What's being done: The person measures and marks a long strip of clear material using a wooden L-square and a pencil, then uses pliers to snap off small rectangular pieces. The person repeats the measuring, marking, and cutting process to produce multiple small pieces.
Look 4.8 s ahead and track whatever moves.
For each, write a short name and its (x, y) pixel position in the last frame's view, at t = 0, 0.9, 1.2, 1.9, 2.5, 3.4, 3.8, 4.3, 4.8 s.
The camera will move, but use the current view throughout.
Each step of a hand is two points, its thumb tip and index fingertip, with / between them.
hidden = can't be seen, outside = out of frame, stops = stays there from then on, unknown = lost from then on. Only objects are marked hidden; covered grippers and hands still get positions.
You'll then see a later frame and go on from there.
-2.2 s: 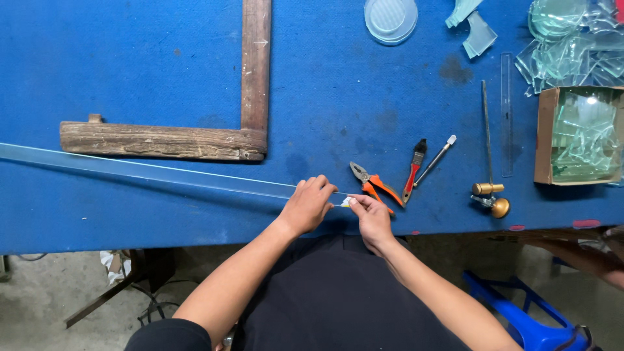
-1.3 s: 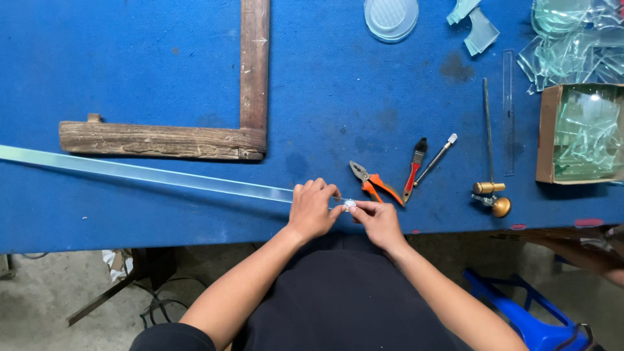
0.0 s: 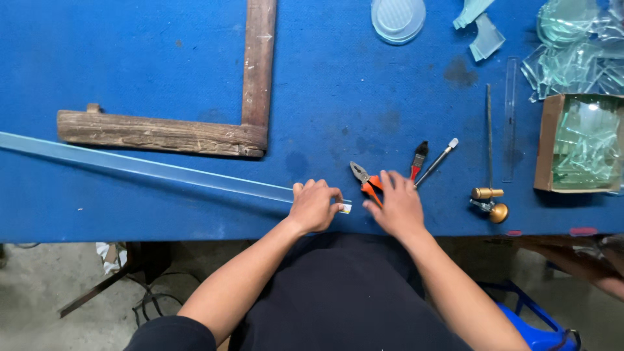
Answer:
orange-handled pliers: (371, 182) (383, 206) (379, 205) (375, 210) (376, 207) (380, 198) (367, 208) (367, 212) (371, 190)
small white paper scrap: (345, 209) (348, 201) (347, 202) (344, 206) (345, 204) (354, 185) (342, 189) (345, 191) (354, 176)
small glass square: hidden hidden hidden hidden hidden (352, 182) (340, 187) (336, 177) (340, 183)
left hand: (341, 208)/(338, 206) (344, 200)/(341, 199) (344, 201)/(341, 200) (341, 205)/(338, 202) (325, 179)/(310, 186) (322, 188)/(316, 173) (341, 204)/(344, 167) (339, 190)/(339, 155) (335, 192)/(354, 167)
right hand: (368, 205)/(383, 173) (397, 225)/(390, 201) (392, 222)/(385, 199) (384, 226)/(382, 207) (390, 222)/(381, 212) (389, 217)/(381, 211) (374, 224)/(366, 223) (377, 231)/(365, 227) (363, 197)/(368, 170)

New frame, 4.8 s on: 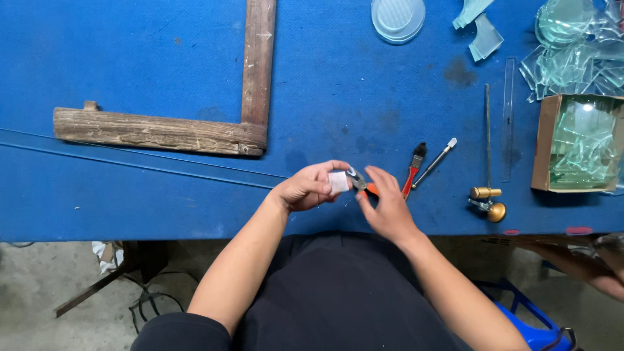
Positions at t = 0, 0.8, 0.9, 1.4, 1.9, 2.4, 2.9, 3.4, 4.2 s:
long clear glass strip: (156, 164) (156, 164) (156, 164) (156, 164) (156, 164) (156, 164) (156, 164) (156, 164) (143, 166)
wooden L-square: (253, 131) (253, 131) (253, 131) (253, 131) (253, 131) (254, 131) (265, 142) (309, 191) (304, 201)
orange-handled pliers: (370, 188) (364, 187) (364, 187) (364, 187) (364, 187) (383, 184) (444, 180) stops
small white paper scrap: (352, 175) (348, 168) (348, 168) (348, 168) (348, 168) (369, 162) (445, 154) stops
small glass square: (338, 181) (376, 121) (380, 115) (397, 86) stops
left hand: (334, 191)/(352, 165) (318, 177)/(339, 161) (301, 178)/(322, 162) (285, 196)/(298, 183) (250, 185)/(246, 161) (227, 153)/(224, 119) (233, 171)/(236, 133) (279, 219)/(283, 185) (150, 161)/(140, 158)
right hand: (361, 196)/(366, 168) (375, 151)/(379, 119) (387, 123)/(395, 92) (400, 93)/(403, 60) (365, 160)/(377, 139) (382, 201)/(395, 171) (432, 192)/(459, 171) (370, 197)/(373, 174) (257, 228)/(261, 198)

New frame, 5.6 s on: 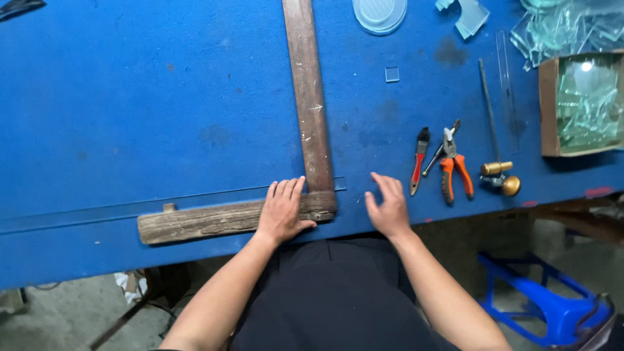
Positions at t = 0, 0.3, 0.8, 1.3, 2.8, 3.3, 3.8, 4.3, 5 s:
clear plastic ruler: (507, 93) (507, 93) (507, 93) (509, 91) (385, 195) stops
left hand: (312, 227)/(303, 177) (317, 215)/(295, 177) (314, 199)/(289, 183) (313, 198)/(288, 183) (343, 208)/(342, 198) (346, 214)/(344, 203) stops
right hand: (369, 194)/(370, 174) (441, 179)/(445, 166) (431, 169)/(432, 165) (509, 133)/(521, 127) (416, 198)/(415, 184) (420, 193)/(416, 179) (417, 195)/(414, 181) stops

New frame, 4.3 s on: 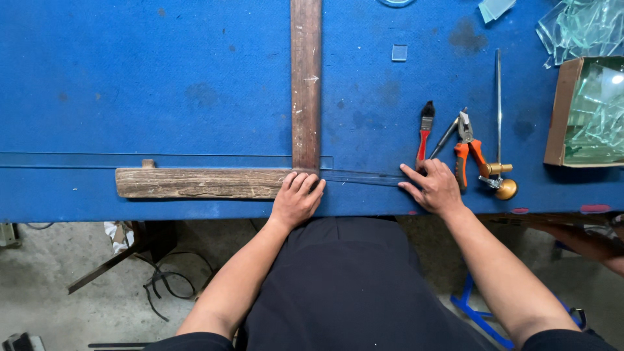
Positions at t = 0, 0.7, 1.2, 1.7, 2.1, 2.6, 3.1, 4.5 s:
clear plastic ruler: (365, 178) (364, 178) (363, 178) (532, 89) (510, 92) stops
red-handled paintbrush: (424, 135) (424, 135) (424, 135) (424, 135) (424, 135) (383, 154) (339, 176) (397, 153)
left hand: (321, 192)/(322, 182) (322, 192)/(323, 182) (322, 192)/(322, 182) (338, 193)/(325, 162) (341, 193)/(327, 182) (315, 177)/(300, 149) (317, 189)/(296, 147) (315, 192)/(302, 143)
right hand: (401, 182)/(402, 167) (400, 183)/(403, 169) (400, 183)/(402, 168) (522, 129)/(541, 125) (486, 120)/(496, 112) (382, 161)/(380, 151) (346, 175)/(339, 165) (432, 136)/(438, 133)

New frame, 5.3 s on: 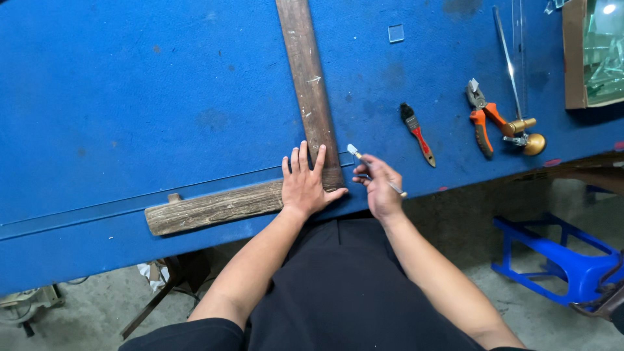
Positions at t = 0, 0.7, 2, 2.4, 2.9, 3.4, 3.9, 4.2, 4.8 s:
pen-style glass cutter: (376, 171) (366, 184) (352, 181) (352, 181) (350, 180) (349, 181) (350, 180) (351, 179) (353, 194)
right hand: (373, 163)/(364, 156) (355, 172)/(360, 168) (343, 169)/(347, 163) (342, 169)/(345, 164) (340, 167)/(343, 162) (340, 170)/(342, 165) (340, 167)/(341, 163) (340, 166)/(341, 162) (344, 180)/(344, 177)

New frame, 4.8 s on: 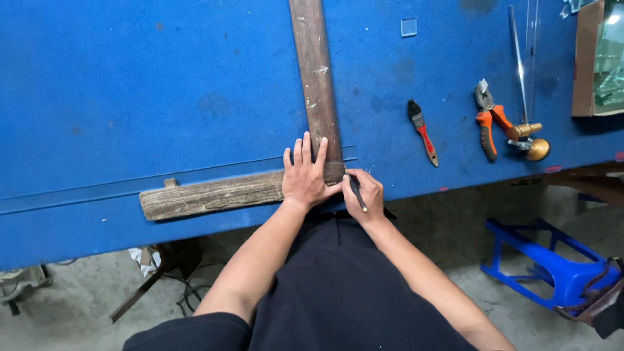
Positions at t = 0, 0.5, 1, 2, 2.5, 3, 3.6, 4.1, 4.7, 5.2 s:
wooden L-square: (329, 170) (328, 170) (328, 171) (320, 120) stops
small white paper scrap: (484, 86) (484, 86) (484, 86) (484, 86) (484, 86) (484, 86) (478, 87) (424, 105) (356, 160) (355, 159)
pen-style glass cutter: (355, 189) (396, 147) (389, 142) stops
left hand: (346, 185)/(325, 140) (301, 207)/(300, 164) (259, 206)/(249, 175) (244, 159)/(238, 125) (330, 173)/(325, 149) (328, 168)/(322, 152) (337, 163)/(327, 145) (333, 157)/(329, 157) (332, 157)/(329, 158) (343, 160)/(330, 157)
right hand: (346, 175)/(346, 172) (403, 142)/(394, 132) (332, 204)/(340, 166) (330, 145)/(328, 125) (401, 145)/(400, 135) (474, 125)/(499, 107) (477, 91)/(488, 81) (419, 110)/(415, 101) (357, 161)/(362, 148) (346, 167)/(359, 145)

